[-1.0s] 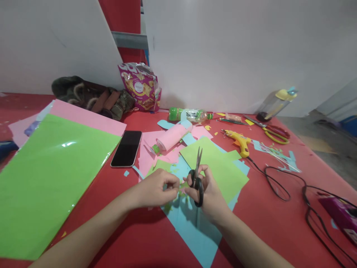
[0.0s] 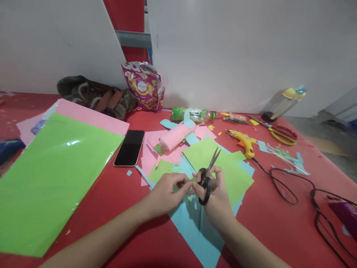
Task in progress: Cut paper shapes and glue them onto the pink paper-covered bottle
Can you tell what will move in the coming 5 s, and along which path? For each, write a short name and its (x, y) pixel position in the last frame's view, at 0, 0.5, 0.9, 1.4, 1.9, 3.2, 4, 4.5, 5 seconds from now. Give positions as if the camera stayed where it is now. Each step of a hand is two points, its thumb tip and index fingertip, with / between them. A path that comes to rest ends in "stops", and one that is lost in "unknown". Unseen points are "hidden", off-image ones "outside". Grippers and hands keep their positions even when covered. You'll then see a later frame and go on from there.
black-handled scissors: (207, 174) (206, 174) (202, 174) (195, 173) (196, 176) (193, 178) (190, 181) (192, 174) (193, 177)
small green paper piece: (192, 182) (192, 182) (188, 182) (179, 158) (183, 165) (179, 160) (180, 168) (173, 156) (180, 165)
left hand: (193, 182)/(185, 195) (191, 182)/(184, 194) (188, 180)/(182, 190) (180, 161)/(171, 171) (184, 167)/(173, 178) (179, 162)/(171, 174) (181, 167)/(172, 177) (175, 157)/(166, 169) (180, 166)/(168, 177)
right hand: (192, 182)/(208, 175) (191, 182)/(207, 175) (189, 181)/(205, 174) (184, 182)/(197, 176) (190, 184)/(198, 179) (191, 188)/(196, 183) (189, 187)/(193, 183) (189, 181)/(194, 180) (190, 186)/(195, 183)

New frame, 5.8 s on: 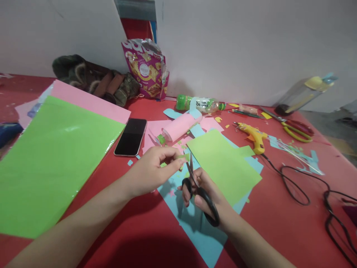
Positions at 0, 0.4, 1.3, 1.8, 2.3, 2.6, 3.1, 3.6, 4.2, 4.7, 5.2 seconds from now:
black-handled scissors: (194, 182) (195, 182) (194, 184) (192, 185) (190, 185) (190, 185) (189, 185) (188, 186) (197, 176) (200, 174) (197, 178)
small green paper piece: (185, 157) (186, 161) (185, 163) (184, 164) (183, 165) (182, 165) (181, 166) (180, 165) (181, 166) (186, 185) (186, 191)
left hand: (185, 160)/(175, 172) (184, 164)/(174, 175) (185, 165)/(173, 176) (183, 166)/(172, 176) (180, 167)/(169, 177) (179, 167)/(167, 176) (180, 167)/(166, 177) (178, 168)/(164, 179) (179, 169)/(163, 178) (182, 190)/(168, 193) (179, 194)/(167, 196)
right hand: (197, 198)/(195, 187) (197, 199)/(197, 189) (197, 203)/(197, 190) (195, 202)/(195, 190) (194, 203)/(195, 192) (192, 203)/(195, 192) (191, 204)/(193, 192) (191, 205)/(194, 192) (194, 192)/(200, 180) (183, 193)/(202, 175) (180, 200)/(198, 178)

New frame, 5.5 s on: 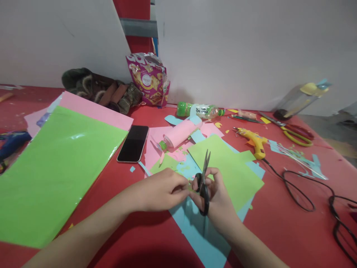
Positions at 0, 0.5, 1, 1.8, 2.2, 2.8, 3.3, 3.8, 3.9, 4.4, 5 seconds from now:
black-handled scissors: (203, 179) (210, 175) (201, 178) (193, 190) (195, 188) (195, 189) (195, 189) (193, 188) (193, 188) (194, 188) (212, 177)
small green paper piece: (189, 188) (194, 183) (186, 167) (186, 164) (186, 165) (187, 166) (186, 166) (184, 166) (184, 166) (185, 165) (195, 182)
left hand: (186, 191)/(176, 199) (191, 186)/(184, 197) (184, 168)/(176, 178) (184, 164)/(177, 176) (184, 166)/(177, 178) (184, 168)/(178, 180) (183, 168)/(178, 179) (183, 168)/(174, 180) (184, 167)/(175, 179) (185, 166)/(175, 178) (192, 183)/(184, 195)
right hand: (186, 194)/(204, 178) (193, 184)/(212, 174) (188, 192)/(202, 176) (203, 215)/(192, 188) (204, 213)/(193, 188) (207, 214)/(192, 188) (206, 212)/(193, 190) (202, 208)/(193, 191) (202, 208)/(193, 191) (203, 211)/(191, 189) (195, 183)/(208, 172)

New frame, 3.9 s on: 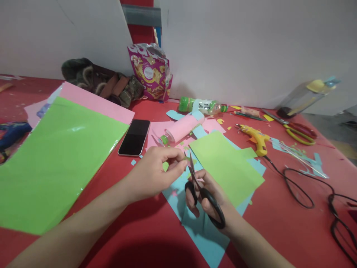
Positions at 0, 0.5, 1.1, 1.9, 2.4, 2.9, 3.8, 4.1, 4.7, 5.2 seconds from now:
black-handled scissors: (195, 182) (196, 181) (214, 171) (218, 171) (212, 170) (193, 181) (195, 182) (194, 182) stops
small green paper piece: (187, 160) (188, 158) (197, 176) (198, 177) (193, 169) (184, 152) (187, 160) (187, 161) (187, 164) (185, 165)
left hand: (187, 161)/(177, 172) (188, 159)/(177, 171) (194, 177)/(186, 189) (197, 179)/(188, 191) (191, 168)/(184, 179) (185, 153)/(176, 166) (187, 162)/(177, 173) (186, 164)/(178, 174) (185, 165)/(175, 176) (184, 166)/(173, 177)
right hand: (205, 201)/(195, 184) (205, 203)/(193, 183) (197, 177)/(210, 166) (200, 177)/(215, 167) (197, 177)/(209, 167) (196, 191)/(193, 181) (199, 195)/(194, 183) (199, 197)/(195, 183) (195, 200)/(194, 185) (200, 200)/(195, 188)

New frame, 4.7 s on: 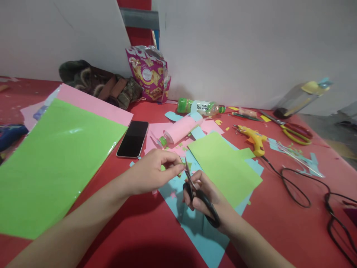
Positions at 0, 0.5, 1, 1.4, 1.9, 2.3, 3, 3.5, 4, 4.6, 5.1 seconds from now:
left hand: (184, 167)/(173, 178) (183, 167)/(172, 178) (184, 169)/(173, 180) (183, 168)/(173, 179) (185, 166)/(173, 177) (188, 167)/(178, 179) (192, 165)/(184, 181) (192, 165)/(184, 182) (193, 165)/(185, 183) (191, 166)/(183, 183) (189, 165)/(181, 181)
right hand: (194, 201)/(193, 186) (199, 201)/(193, 189) (197, 202)/(193, 188) (195, 202)/(192, 188) (197, 201)/(193, 187) (200, 199)/(195, 186) (200, 197)/(194, 187) (198, 196)/(194, 187) (198, 196)/(194, 186) (195, 196)/(195, 187) (194, 196)/(195, 187)

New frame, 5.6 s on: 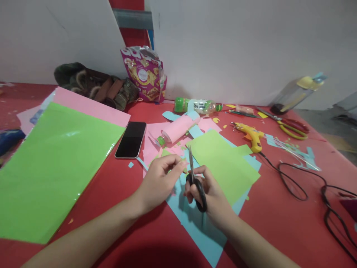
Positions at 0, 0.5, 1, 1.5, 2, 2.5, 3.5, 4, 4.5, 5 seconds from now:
black-handled scissors: (193, 176) (209, 170) (197, 180) (206, 169) (213, 168) (210, 168) (211, 169) (199, 174) (190, 187) (191, 186)
small green paper piece: (186, 162) (191, 180) (186, 193) (188, 180) (195, 174) (193, 175) (192, 176) (181, 160) (182, 159) (184, 161)
left hand: (186, 161)/(179, 176) (190, 185)/(180, 197) (177, 197)/(169, 198) (175, 186)/(168, 191) (196, 174)/(187, 187) (192, 177)/(184, 187) (195, 179)/(185, 190) (184, 161)/(178, 171) (182, 159)/(179, 170) (184, 161)/(177, 174)
right hand: (192, 183)/(194, 177) (193, 181)/(206, 166) (181, 202)/(194, 176) (189, 181)/(203, 167) (197, 174)/(212, 164) (194, 175)/(208, 164) (195, 177)/(209, 165) (197, 185)/(197, 173) (194, 203)/(188, 185) (195, 202)/(191, 185)

